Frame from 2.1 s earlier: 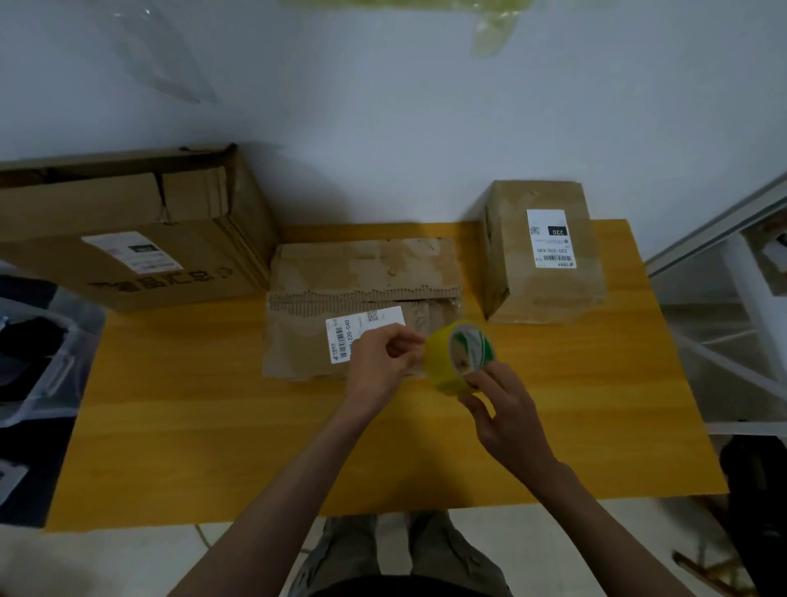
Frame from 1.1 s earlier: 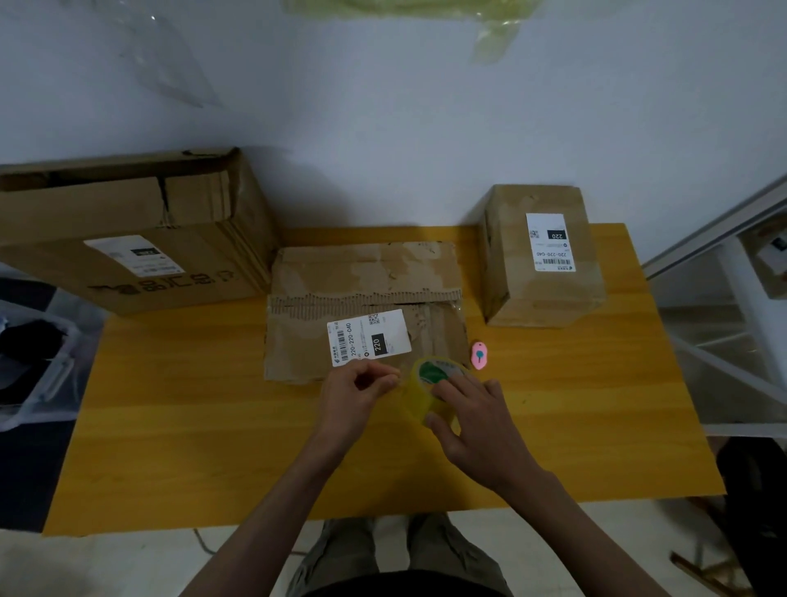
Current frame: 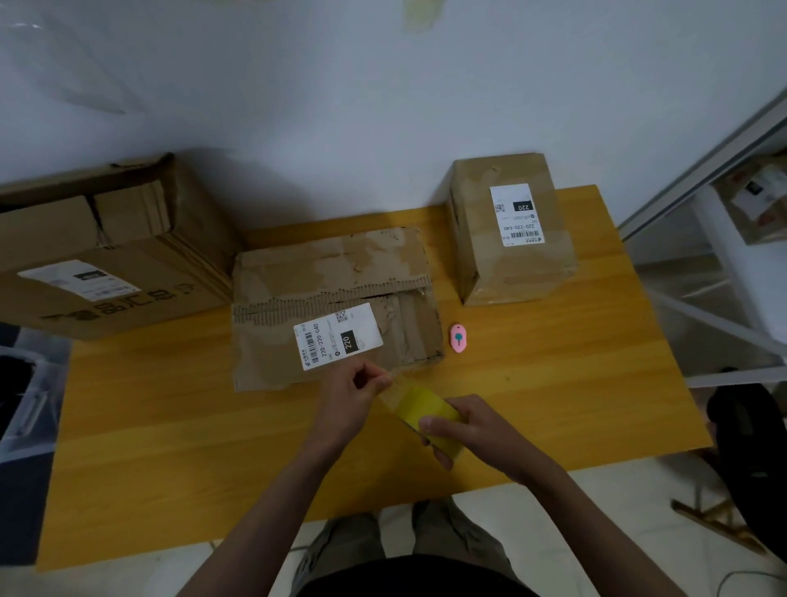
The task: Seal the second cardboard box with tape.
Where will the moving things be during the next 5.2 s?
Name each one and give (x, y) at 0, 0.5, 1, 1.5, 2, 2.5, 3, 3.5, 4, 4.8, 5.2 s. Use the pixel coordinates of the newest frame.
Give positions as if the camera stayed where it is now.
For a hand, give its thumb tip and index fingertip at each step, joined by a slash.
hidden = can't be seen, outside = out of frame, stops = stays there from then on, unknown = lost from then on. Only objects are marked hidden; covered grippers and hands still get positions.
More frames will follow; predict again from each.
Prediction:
yellow packing tape roll: (430, 416) (441, 460) (437, 453) (452, 439) (362, 447) (265, 458) (258, 447) (261, 439) (272, 420) (255, 430) (242, 411)
flat cardboard box with torn seam: (336, 309) (336, 309) (336, 309) (336, 309) (336, 309) (336, 309) (336, 309) (336, 309) (339, 311) (345, 314) (354, 330)
left hand: (385, 376)/(383, 377) (356, 403)/(356, 406) (352, 408)/(351, 413) (370, 397)/(370, 401) (266, 412)/(261, 417) (201, 385)/(202, 391) (231, 361)/(234, 365) (237, 357)/(241, 357) (251, 366)/(233, 326) (253, 388)/(232, 352) (233, 348)/(237, 339)
right hand: (421, 415)/(425, 438) (410, 451)/(431, 472) (402, 436)/(432, 448) (425, 416)/(423, 407) (328, 423)/(328, 423) (256, 450)/(261, 444) (255, 434)/(271, 429) (264, 425)/(282, 419) (266, 421)/(271, 416) (409, 367)/(439, 337) (427, 340)/(454, 328)

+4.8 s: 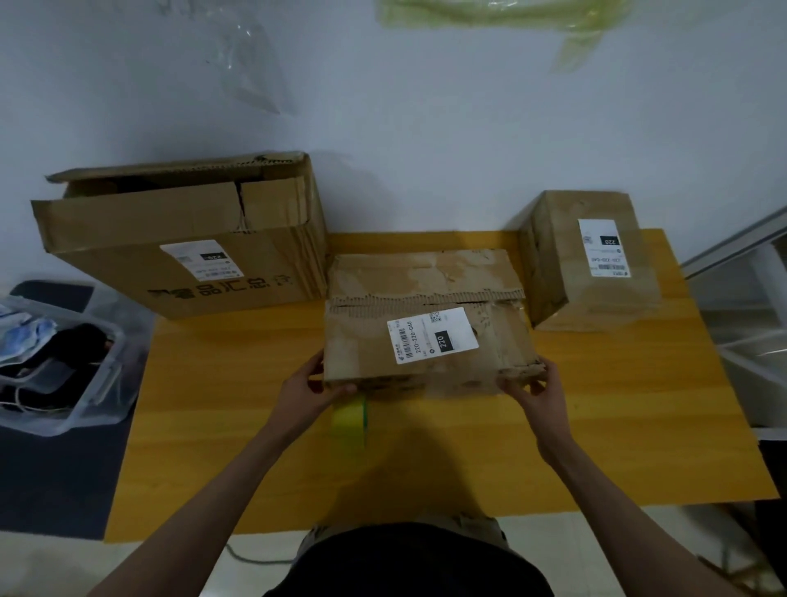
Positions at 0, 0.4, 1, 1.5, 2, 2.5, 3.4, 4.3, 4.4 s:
yellow packing tape roll: (349, 423) (359, 402) (369, 284) (373, 200) (376, 171) (367, 172) (373, 248) (358, 330) (358, 351)
flat cardboard box with torn seam: (430, 322) (451, 338) (457, 260) (452, 209) (454, 203) (452, 202) (450, 204) (445, 260) (445, 268)
left hand: (358, 382)/(329, 346) (368, 339)/(348, 333) (371, 240)/(359, 255) (374, 183)/(344, 192) (386, 188)/(374, 186) (372, 183)/(363, 176) (377, 251)/(375, 254) (362, 331)/(364, 326) (361, 352)/(362, 343)
right hand: (501, 381)/(528, 355) (545, 355)/(558, 347) (523, 239)/(542, 243) (485, 202)/(509, 162) (395, 244)/(387, 158) (386, 231)/(379, 147) (390, 228)/(368, 172) (379, 313)/(346, 252) (377, 322)/(343, 262)

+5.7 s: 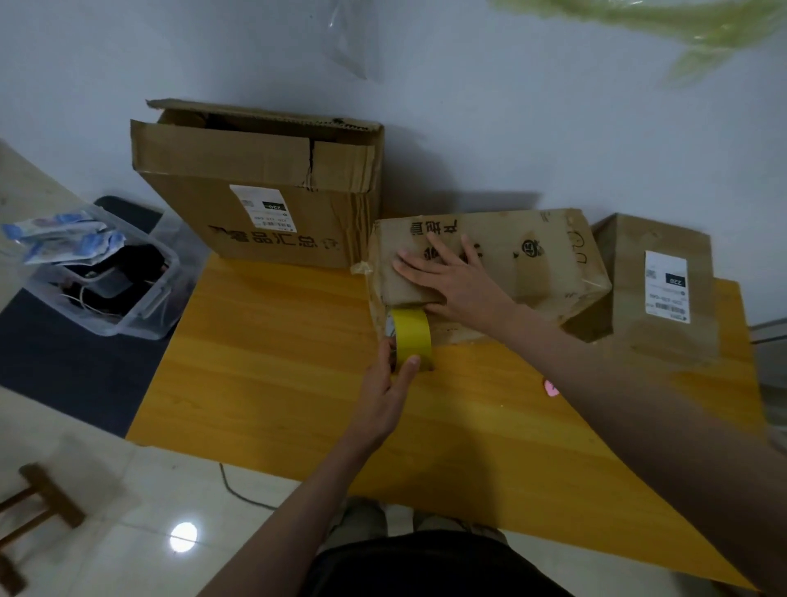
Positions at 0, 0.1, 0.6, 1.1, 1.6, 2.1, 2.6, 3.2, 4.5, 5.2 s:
yellow packing tape roll: (409, 338) (412, 342) (415, 347) (416, 353) (417, 356) (417, 357) (420, 358) (435, 383) (512, 362) (536, 355)
small pink box cutter: (551, 386) (551, 385) (551, 379) (511, 387) (431, 314) (414, 312) (433, 312) (484, 394) (484, 412) (484, 412)
left hand: (419, 347)/(399, 329) (422, 351)/(405, 332) (421, 361)/(423, 347) (420, 364)/(421, 345) (419, 364)/(424, 348) (417, 364)/(424, 350) (420, 364)/(429, 355) (442, 395)/(440, 372) (494, 336)/(496, 340) (489, 306)/(497, 316)
right hand: (424, 309)/(397, 258) (426, 305)/(409, 265) (556, 385)/(553, 369) (503, 384)/(502, 390) (429, 319)/(422, 317) (406, 321)/(407, 314) (427, 323)/(425, 317) (482, 391)/(488, 379) (493, 389)/(498, 393) (527, 346)/(532, 371)

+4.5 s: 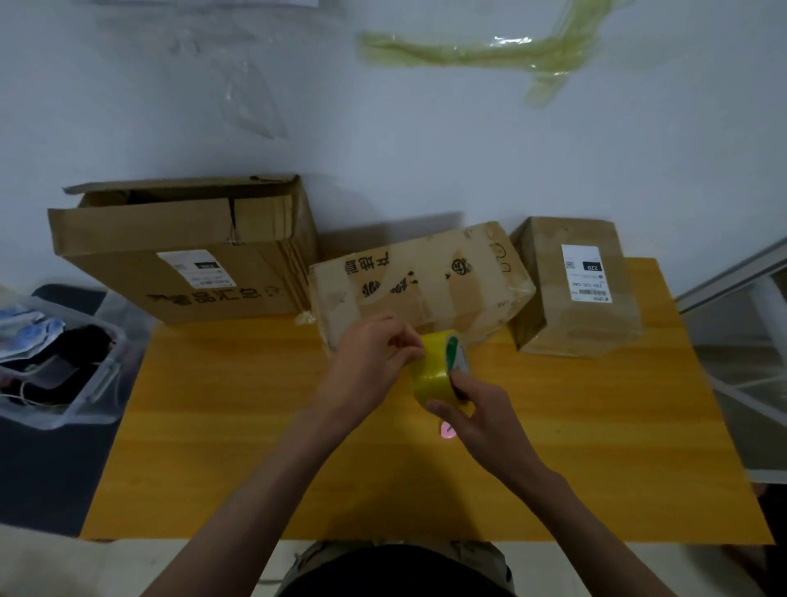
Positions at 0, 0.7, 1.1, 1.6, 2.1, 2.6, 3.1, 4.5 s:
yellow packing tape roll: (440, 368) (455, 357) (467, 286) (508, 241) (520, 255) (560, 357) (500, 349) (486, 349)
flat cardboard box with torn seam: (421, 286) (421, 286) (421, 286) (421, 286) (423, 290) (428, 339) (382, 328) (373, 325)
left hand: (420, 347)/(421, 351) (405, 320)/(411, 329) (368, 248)/(379, 257) (428, 193)/(428, 202) (457, 216)/(454, 232) (499, 297)/(499, 303) (471, 328)/(467, 330) (384, 250)/(379, 250)
right hand: (425, 398)/(437, 401) (445, 351)/(461, 373) (469, 307)/(470, 278) (506, 252)/(523, 233) (514, 274)/(538, 257) (537, 378)/(553, 356) (487, 369)/(493, 348) (469, 355)/(488, 342)

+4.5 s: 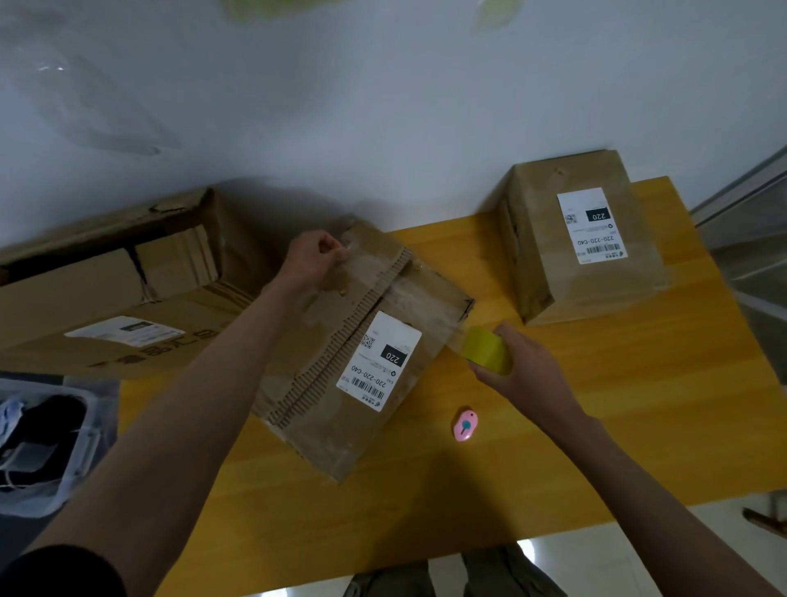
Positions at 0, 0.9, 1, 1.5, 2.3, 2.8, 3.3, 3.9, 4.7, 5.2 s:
yellow packing tape roll: (487, 351) (476, 351) (475, 350) (474, 352) (476, 324) (477, 270) (331, 249) (379, 256) (444, 287) (424, 274)
flat cardboard box with torn seam: (354, 348) (354, 348) (354, 348) (352, 345) (354, 335) (400, 387) (344, 390) (339, 380) stops
left hand: (346, 252)/(340, 252) (411, 306)/(383, 266) (421, 314)/(389, 274) (438, 367)/(388, 288) (438, 336)/(386, 267) (430, 308)/(391, 264) (317, 298)/(310, 290) (304, 308)/(318, 306) (318, 305)/(340, 313) (295, 316)/(323, 319)
right hand: (468, 366)/(489, 344) (459, 367)/(476, 344) (459, 366)/(476, 345) (468, 376)/(483, 350) (451, 326)/(445, 332) (487, 280)/(503, 282) (356, 255)/(365, 224) (407, 259)/(381, 216) (457, 279)/(426, 243) (415, 297)/(424, 277)

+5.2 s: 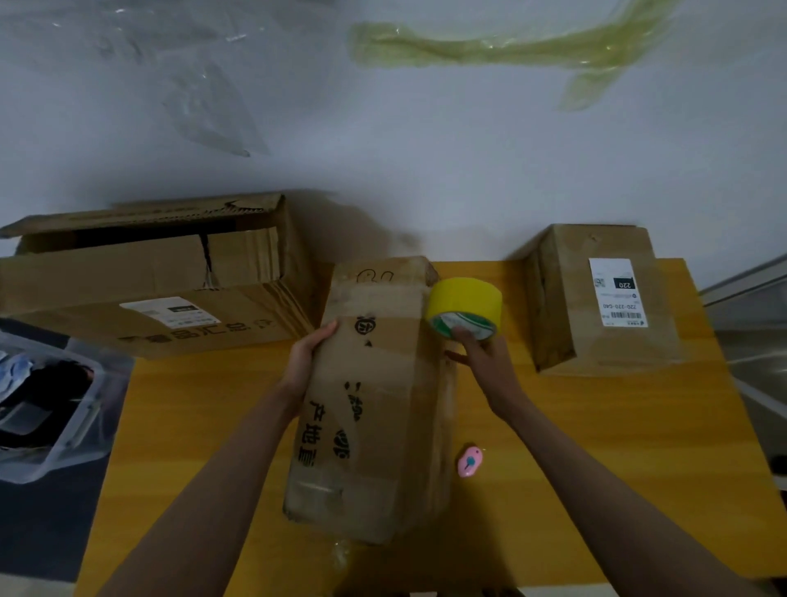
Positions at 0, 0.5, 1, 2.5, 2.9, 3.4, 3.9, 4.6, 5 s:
yellow packing tape roll: (464, 309) (349, 333) (342, 332) (489, 337) (496, 343) (490, 341) (505, 286) (443, 275) (500, 306)
flat cardboard box with torn seam: (369, 396) (410, 417) (403, 412) (407, 409) (407, 409) (405, 410) (425, 392) (418, 391) (419, 386)
left hand: (338, 326)/(361, 333) (324, 363)/(334, 366) (361, 374)/(342, 303) (430, 364)/(382, 319) (505, 378)/(472, 323) (373, 388)/(334, 388) (366, 377)/(343, 362) (424, 329)/(407, 250) (425, 330)/(412, 252)
right hand: (453, 329)/(461, 311) (365, 344)/(377, 313) (359, 344)/(370, 310) (512, 341)/(500, 321) (514, 349)/(508, 330) (476, 354)/(469, 364) (500, 303)/(495, 303) (468, 284)/(467, 257) (512, 314)/(513, 297)

